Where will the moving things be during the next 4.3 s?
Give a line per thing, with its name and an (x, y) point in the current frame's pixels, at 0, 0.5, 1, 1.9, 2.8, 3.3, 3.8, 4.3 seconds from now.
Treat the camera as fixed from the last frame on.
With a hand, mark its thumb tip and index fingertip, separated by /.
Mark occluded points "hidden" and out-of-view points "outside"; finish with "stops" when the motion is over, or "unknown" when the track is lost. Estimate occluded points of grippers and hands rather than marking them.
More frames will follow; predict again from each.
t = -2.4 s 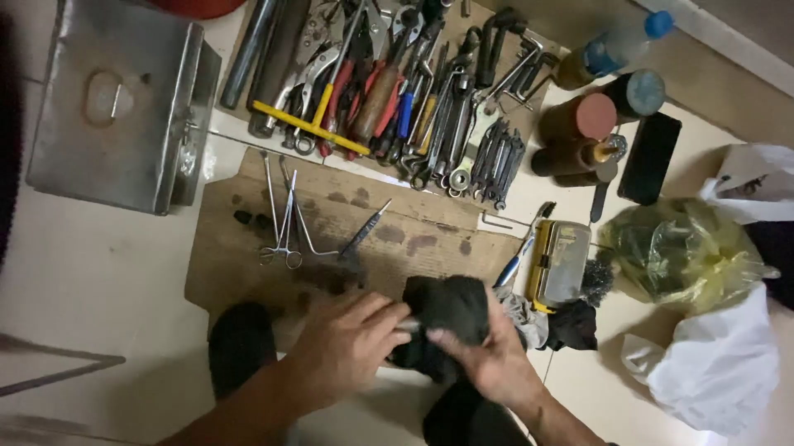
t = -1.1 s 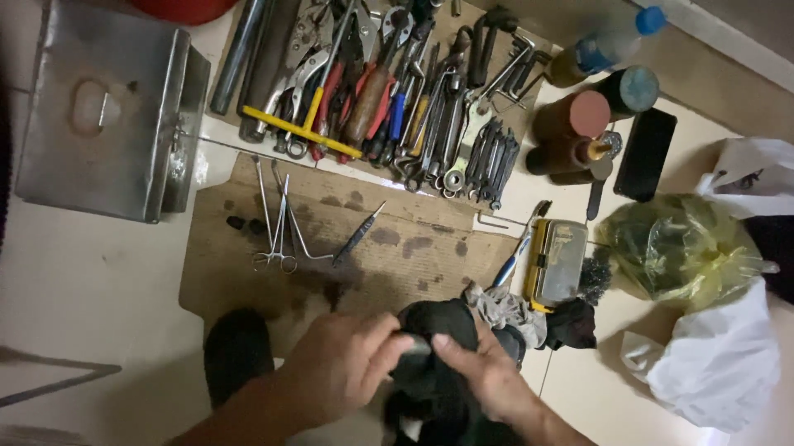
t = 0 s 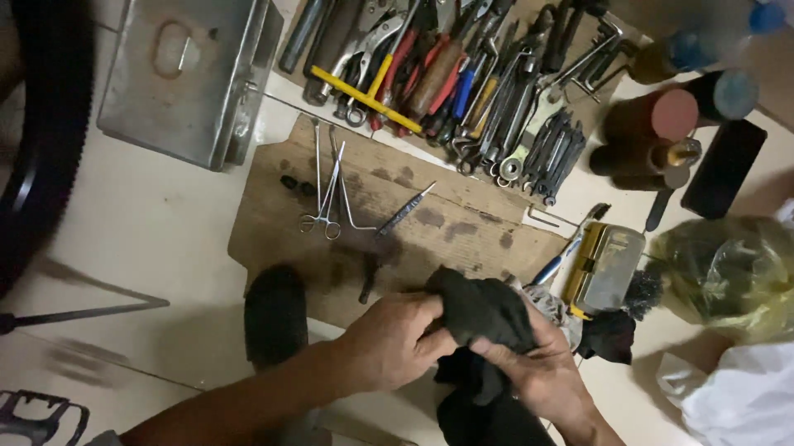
black rag: (481, 325) (462, 335) (466, 370) (517, 321) (495, 329) (526, 319) (463, 363) (475, 308)
metal tube socket wrench: hidden hidden hidden (447, 280) (440, 312) (441, 283) (435, 298) (430, 312)
left hand: (451, 334)/(431, 333) (428, 331)/(411, 350) (453, 351)/(429, 345) (408, 271)/(402, 299) (424, 284)/(409, 309) (448, 303)/(441, 264) (459, 312)/(460, 297) (437, 286)/(439, 300)
right hand: (475, 343)/(481, 285) (492, 397)/(483, 364) (477, 355)/(464, 318) (565, 304)/(545, 279) (475, 368)/(480, 325) (540, 332)/(537, 282) (496, 305)/(486, 296) (466, 337)/(483, 291)

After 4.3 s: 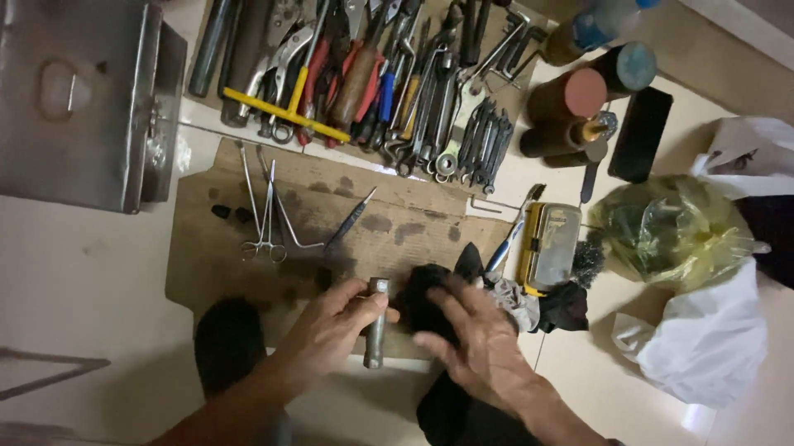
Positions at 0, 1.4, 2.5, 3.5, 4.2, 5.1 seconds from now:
metal tube socket wrench: (376, 322) outside (467, 14) stops
steel forceps: (267, 217) (267, 217) (267, 217) (267, 217) (267, 217) (268, 235)
left hand: (382, 294)/(389, 307) (300, 286)/(309, 296) (310, 298)/(312, 298) (314, 300)/(316, 296) (361, 326)/(356, 322) (288, 259)/(261, 256)
right hand: (421, 338)/(433, 289) (472, 5)/(475, 15) (471, 51)/(482, 48) (474, 60)/(465, 24) (459, 368)/(490, 319) (443, 343)/(459, 319)

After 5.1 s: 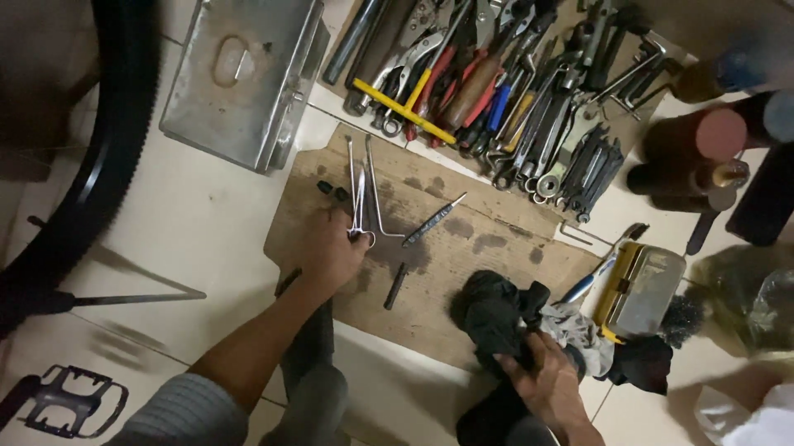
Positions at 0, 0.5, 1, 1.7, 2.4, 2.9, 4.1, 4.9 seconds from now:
black rag: (496, 316) (496, 316) (496, 316) (496, 316) (496, 316) (504, 317) (539, 289) (564, 375)
long silver hex key: (352, 181) (355, 190) (353, 200) (351, 201) (360, 217) (370, 195) (449, 253) (489, 326)
steel forceps: (360, 211) (372, 246) (369, 240) (369, 236) hidden hidden (379, 229) (379, 229)
left hand: (371, 236)/(348, 228) (389, 214)/(370, 213) (371, 215)/(359, 220) (372, 233)/(357, 237) (375, 234)/(365, 242) (388, 228)/(377, 235) (422, 278)/(425, 279) (461, 313)/(461, 306)
right hand: (501, 356)/(521, 337) (503, 355)/(521, 348) (501, 356)/(521, 347) (504, 355)/(520, 341) (503, 356)/(521, 339) (518, 346)/(528, 346) (544, 329)/(558, 309) (584, 349)/(568, 327)

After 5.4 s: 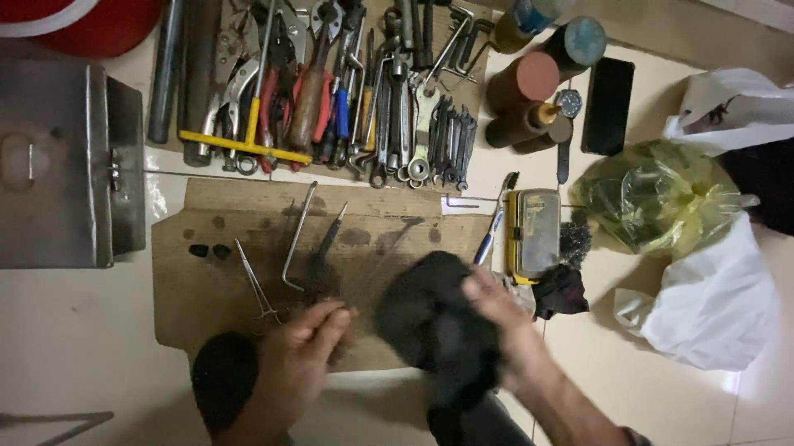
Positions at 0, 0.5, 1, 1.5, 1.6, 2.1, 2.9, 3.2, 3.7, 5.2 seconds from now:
black rag: (440, 325) (427, 329) (406, 355) (461, 330) (445, 342) (432, 342) (443, 325) (461, 331) (456, 318) (422, 317)
long silver hex key: (378, 263) (423, 275) (375, 326) (358, 301) (352, 303) (357, 301) (394, 328) (409, 339) (380, 308) (400, 192)
left hand: (344, 319)/(354, 321) (373, 317)/(361, 325) (373, 306)/(375, 317) (309, 279)/(324, 274) (317, 281)/(330, 272) (349, 289)/(375, 288) (395, 333)/(391, 370) (396, 344)/(393, 381) (372, 310)/(383, 340) (332, 294)/(345, 294)
right hand: (476, 292)/(461, 270) (402, 332)/(399, 295) (389, 377)/(382, 332) (473, 320)/(456, 302) (457, 344)/(439, 321) (437, 371)/(394, 323) (413, 338)/(423, 273) (437, 302)/(442, 289) (422, 323)/(435, 266) (400, 229)/(396, 226)

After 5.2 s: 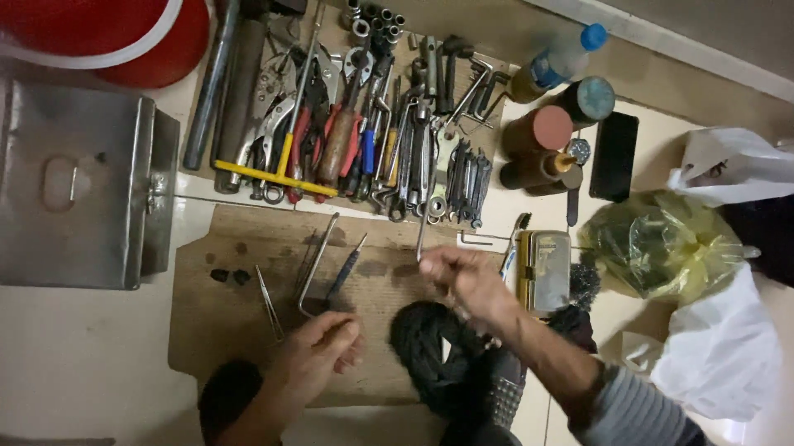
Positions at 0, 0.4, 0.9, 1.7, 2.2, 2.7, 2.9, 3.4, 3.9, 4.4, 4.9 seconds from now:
long silver hex key: (423, 229) (432, 160) (401, 128) (381, 125) (429, 102) (456, 100) (461, 98) (463, 96) (456, 92) (447, 83) (433, 86)
left hand: (351, 326)/(362, 326) (333, 327)/(341, 336) (319, 334)/(323, 341) (302, 312)/(293, 307) (304, 312)/(292, 314) (304, 311)/(291, 315) (303, 311)/(288, 315) (303, 311)/(288, 315) (304, 308)/(289, 316) (303, 312)/(290, 316) (286, 318)/(270, 327)
right hand: (423, 265)/(416, 262) (428, 201)/(422, 202) (400, 164)/(395, 167) (384, 158)/(380, 160) (424, 145)/(423, 149) (446, 136)/(459, 148) (453, 129)/(465, 143) (455, 146)/(452, 155) (458, 144)/(456, 155) (448, 142)/(435, 123) (443, 302)/(439, 290)

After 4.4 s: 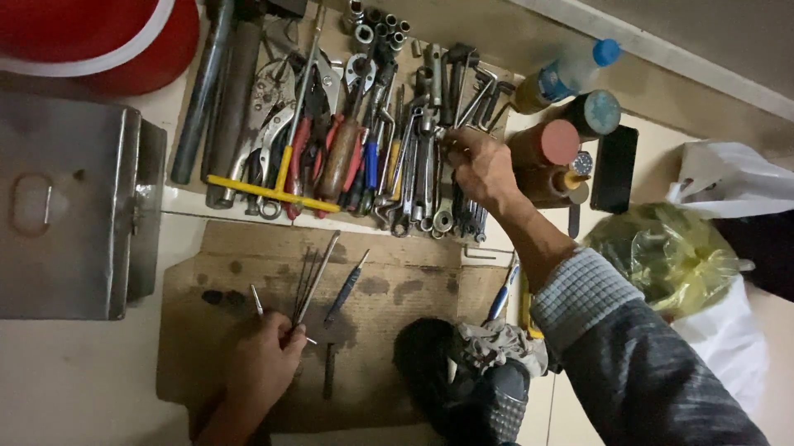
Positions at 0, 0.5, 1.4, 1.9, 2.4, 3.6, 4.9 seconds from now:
black rag: (432, 367) (432, 367) (429, 358) (426, 362) (420, 358) (421, 332) (512, 277)
long silver hex key: (316, 279) (317, 281) (314, 283) (315, 280) (339, 297) (439, 321) (409, 331)
left hand: (303, 332)/(289, 336) (286, 341)/(269, 350) (295, 336)/(277, 338) (298, 334)/(289, 334) (323, 346)/(327, 350) (394, 382)/(391, 407) (376, 383)/(386, 408)
right hand: (457, 156)/(442, 136) (455, 326)/(449, 312) (446, 369)/(457, 350) (457, 392)/(482, 332) (439, 401)/(444, 355) (456, 358)/(437, 315) (506, 297)/(517, 280)

